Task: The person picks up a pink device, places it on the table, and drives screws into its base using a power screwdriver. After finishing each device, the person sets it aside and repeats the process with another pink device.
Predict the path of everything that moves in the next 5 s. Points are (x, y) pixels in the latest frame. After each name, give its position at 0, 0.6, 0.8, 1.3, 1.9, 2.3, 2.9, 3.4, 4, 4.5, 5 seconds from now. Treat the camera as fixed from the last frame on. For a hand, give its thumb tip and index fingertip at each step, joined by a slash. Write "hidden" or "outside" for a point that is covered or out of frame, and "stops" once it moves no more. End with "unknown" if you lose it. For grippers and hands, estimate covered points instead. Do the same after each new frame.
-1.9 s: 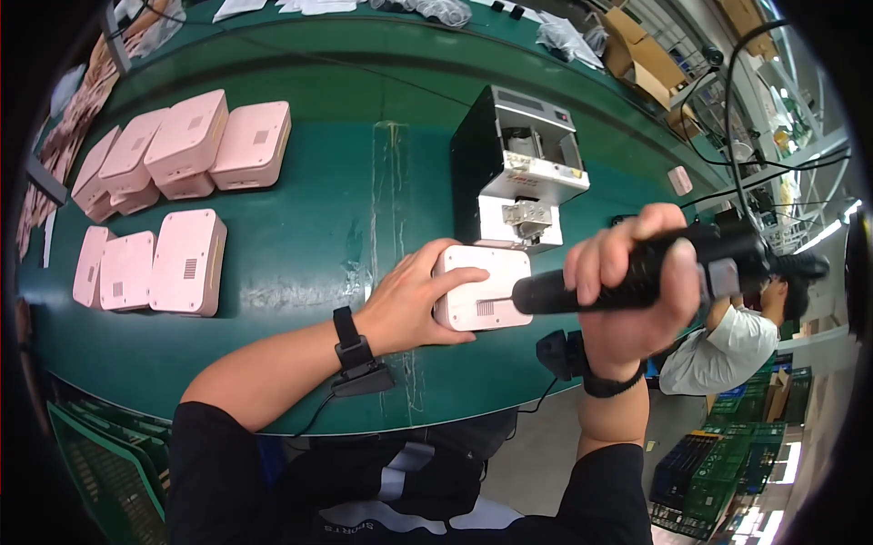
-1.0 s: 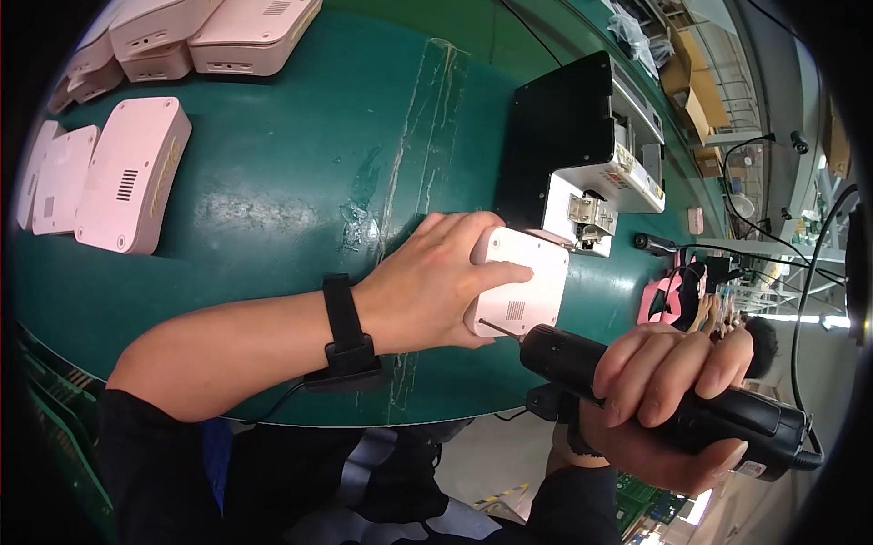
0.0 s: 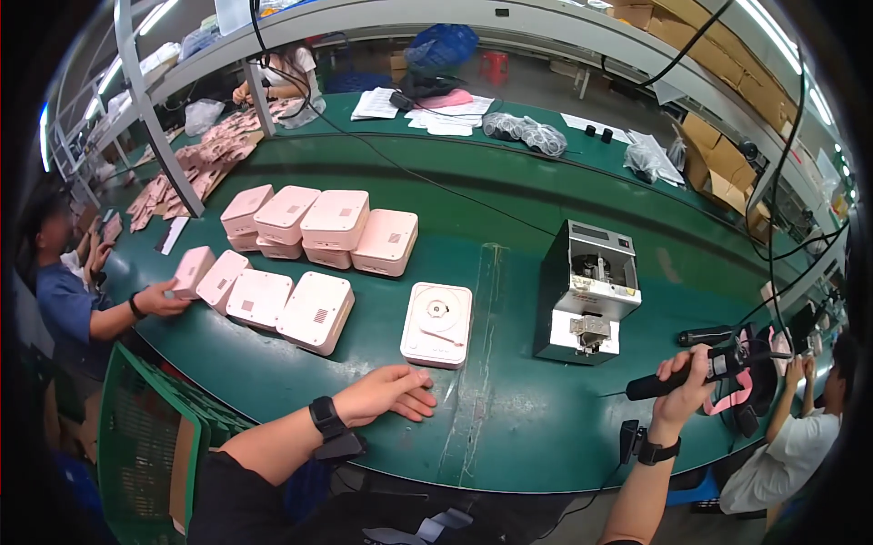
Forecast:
black power screwdriver: (689, 373) (675, 371) (687, 385) (675, 381) (698, 360) (667, 312) (668, 354) (670, 345) (664, 331) (650, 332) (674, 308)
pink box-shaped device: (438, 324) (610, 234) stops
pink box-shaped device: (315, 312) (315, 312) (315, 312) (452, 389) (546, 403) stops
left hand: (424, 373)/(431, 384) (492, 327)/(492, 305) (423, 351)/(417, 303) (450, 433)/(480, 388) (510, 450)/(551, 384) (516, 441)/(549, 384) (518, 438)/(550, 383) stops
right hand: (701, 349)/(694, 350) (695, 348)/(686, 349) (709, 361)/(700, 360) (686, 356)/(687, 350) (711, 329)/(703, 328) (672, 272)/(665, 277) (683, 327)/(670, 326) (686, 321)/(675, 320) (676, 300)/(661, 296) (657, 307)/(645, 306) (681, 273)/(671, 273)

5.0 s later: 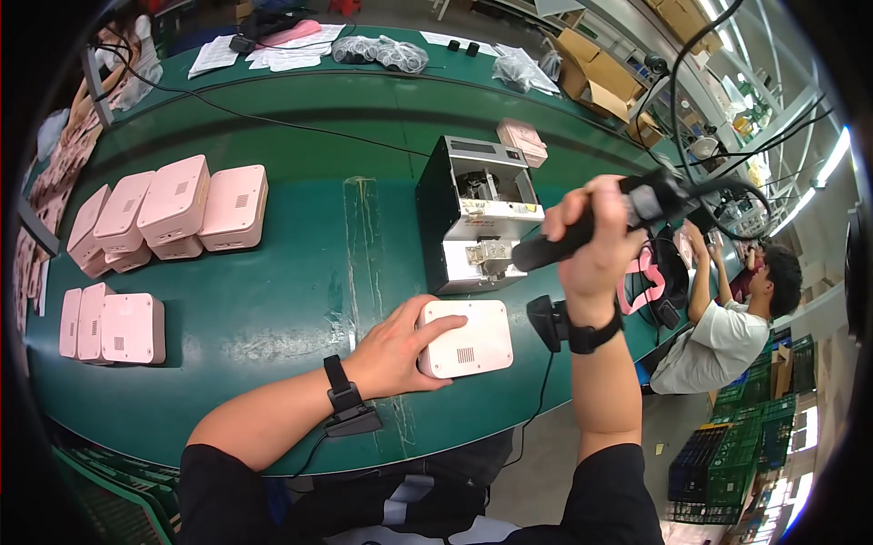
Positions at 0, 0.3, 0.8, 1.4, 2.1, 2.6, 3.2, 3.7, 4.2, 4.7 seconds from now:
black power screwdriver: (597, 222) (586, 252) (529, 259) (601, 242) (621, 314) (604, 320) (595, 223) (598, 340) (578, 336) (590, 228)
pink box-shaped device: (465, 338) (462, 337) (456, 335) (451, 327) (459, 323) (462, 319) (459, 329) (449, 324) (447, 320) (449, 328)
right hand: (602, 185)/(588, 184) (603, 215)/(577, 210) (530, 242)/(514, 227) (598, 211)/(583, 206) (641, 288)/(617, 277) (626, 305)/(600, 292) (616, 188)/(591, 185) (650, 324)/(605, 299) (617, 327)/(581, 306) (626, 197)/(599, 195)

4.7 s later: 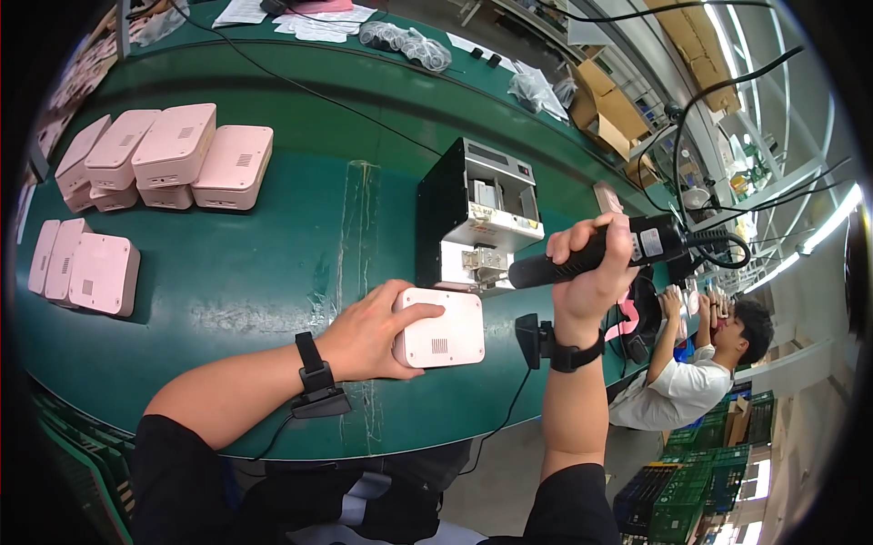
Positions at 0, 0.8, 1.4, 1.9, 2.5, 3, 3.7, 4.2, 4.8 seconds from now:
black power screwdriver: (595, 253) (585, 342) (528, 367) (540, 357) (577, 290) (529, 297) (534, 302) (523, 304) (569, 316)
pink box-shaped device: (439, 328) (433, 323) (438, 327) (437, 326) (465, 396) (408, 261) (506, 145) stops
pink box-shaped device: (104, 274) (104, 274) (104, 274) (104, 274) (104, 274) (104, 274) (104, 274) (120, 278) (366, 342)
left hand: (417, 369)/(441, 312) (418, 365)/(442, 307) (426, 363)/(445, 308) (419, 364)/(443, 312) (391, 354)/(400, 312) (308, 268)/(339, 285) (252, 287)/(232, 230) (157, 307)/(144, 267) (355, 398)/(352, 346)
right hand: (634, 231)/(608, 224) (664, 324)/(609, 295) (586, 413)/(555, 330) (603, 361)/(564, 327) (613, 265)/(593, 269) (565, 266)/(545, 276) (567, 267)/(549, 277) (556, 266)/(538, 277) (603, 288)/(584, 290)

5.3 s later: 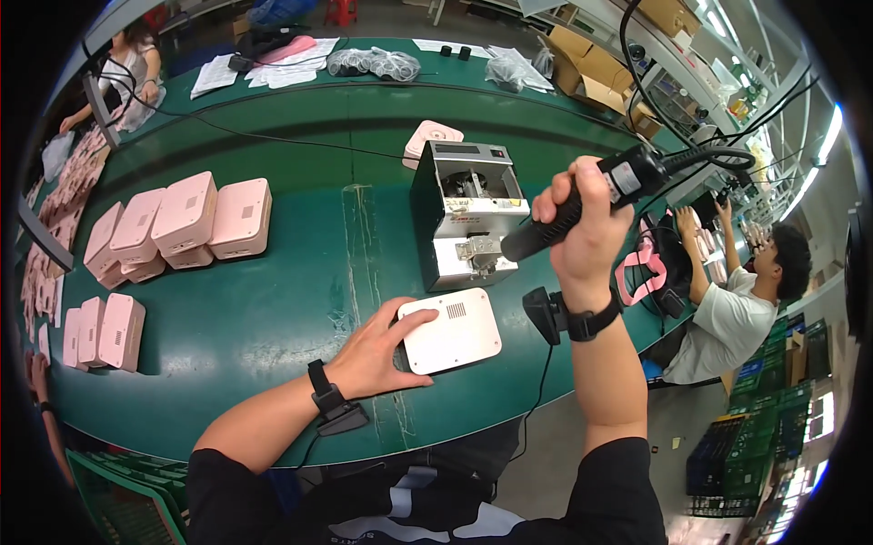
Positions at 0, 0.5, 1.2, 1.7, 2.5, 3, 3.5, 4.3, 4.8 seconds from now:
black power screwdriver: (582, 204) (574, 219) (551, 222) (568, 196) (556, 227) (567, 205) (559, 207) (502, 238) (580, 213)
pink box-shaped device: (449, 331) (449, 332) (469, 333) (483, 333) (483, 330) (484, 333) (481, 334) (474, 334) (455, 328)
right hand: (584, 166)/(568, 173) (568, 181)/(556, 192) (541, 192)/(530, 205) (565, 157)/(551, 167) (544, 198)/(537, 213) (567, 165)/(550, 176) (563, 164)/(547, 176) (462, 230)/(465, 232) (569, 176)/(556, 183)

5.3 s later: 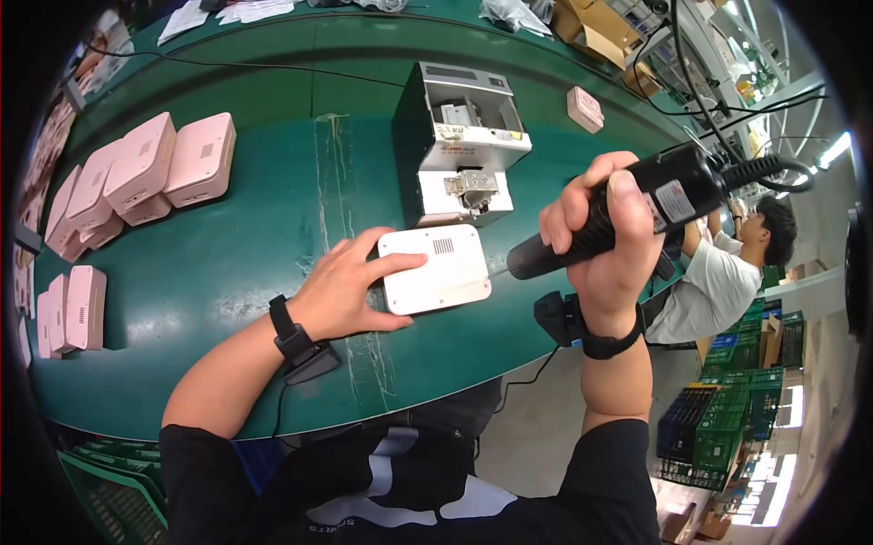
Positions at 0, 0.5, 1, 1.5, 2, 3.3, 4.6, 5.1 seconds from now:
black power screwdriver: (617, 214) (601, 234) (616, 168) (589, 138) (576, 233) (578, 240) (433, 265) (420, 219)
pink box-shaped device: (434, 268) (448, 250) (443, 267) (415, 270) (399, 267) (384, 268) (327, 282) (581, 279)
left hand: (402, 319)/(423, 260) (401, 327)/(426, 266) (404, 325)/(427, 265) (404, 326)/(423, 266) (402, 322)/(423, 263) (405, 321)/(425, 266) (409, 327)/(417, 266) (424, 319)/(434, 253)
right hand: (622, 172)/(594, 174) (596, 211)/(574, 207) (615, 127)/(591, 127) (590, 95)/(566, 105) (573, 210)/(539, 194) (557, 232)/(543, 204) (335, 325)/(354, 265) (353, 256)/(376, 221)

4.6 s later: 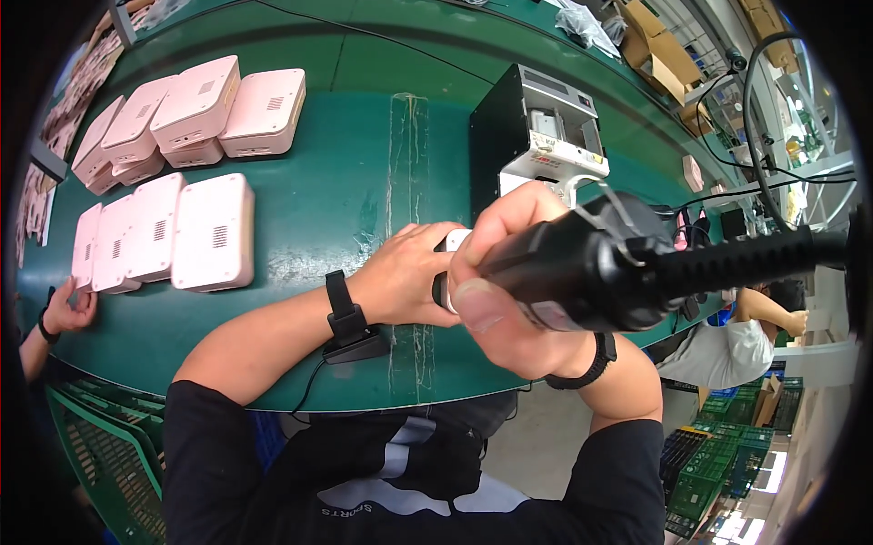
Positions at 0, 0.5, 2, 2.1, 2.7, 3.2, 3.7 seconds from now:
black power screwdriver: (559, 270) (545, 221) (615, 244) (615, 246) (602, 239) (679, 245) (674, 196)
pink box-shaped device: (456, 266) (721, 311) (612, 24) stops
pink box-shaped device: (213, 232) (213, 232) (213, 232) (213, 232) (528, 326) (596, 303) (576, 292)
left hand: (459, 319)/(480, 260) (479, 314)/(502, 251) (471, 169)/(460, 143) (483, 195)/(468, 156) (401, 353)/(462, 311) (464, 329)/(501, 261) (461, 327)/(494, 257)
right hand: (440, 312)/(475, 252) (480, 244)/(505, 212) (655, 223)/(637, 225) (654, 221)/(635, 224) (634, 209)/(616, 216) (710, 223)/(691, 218) (680, 156)/(662, 162)

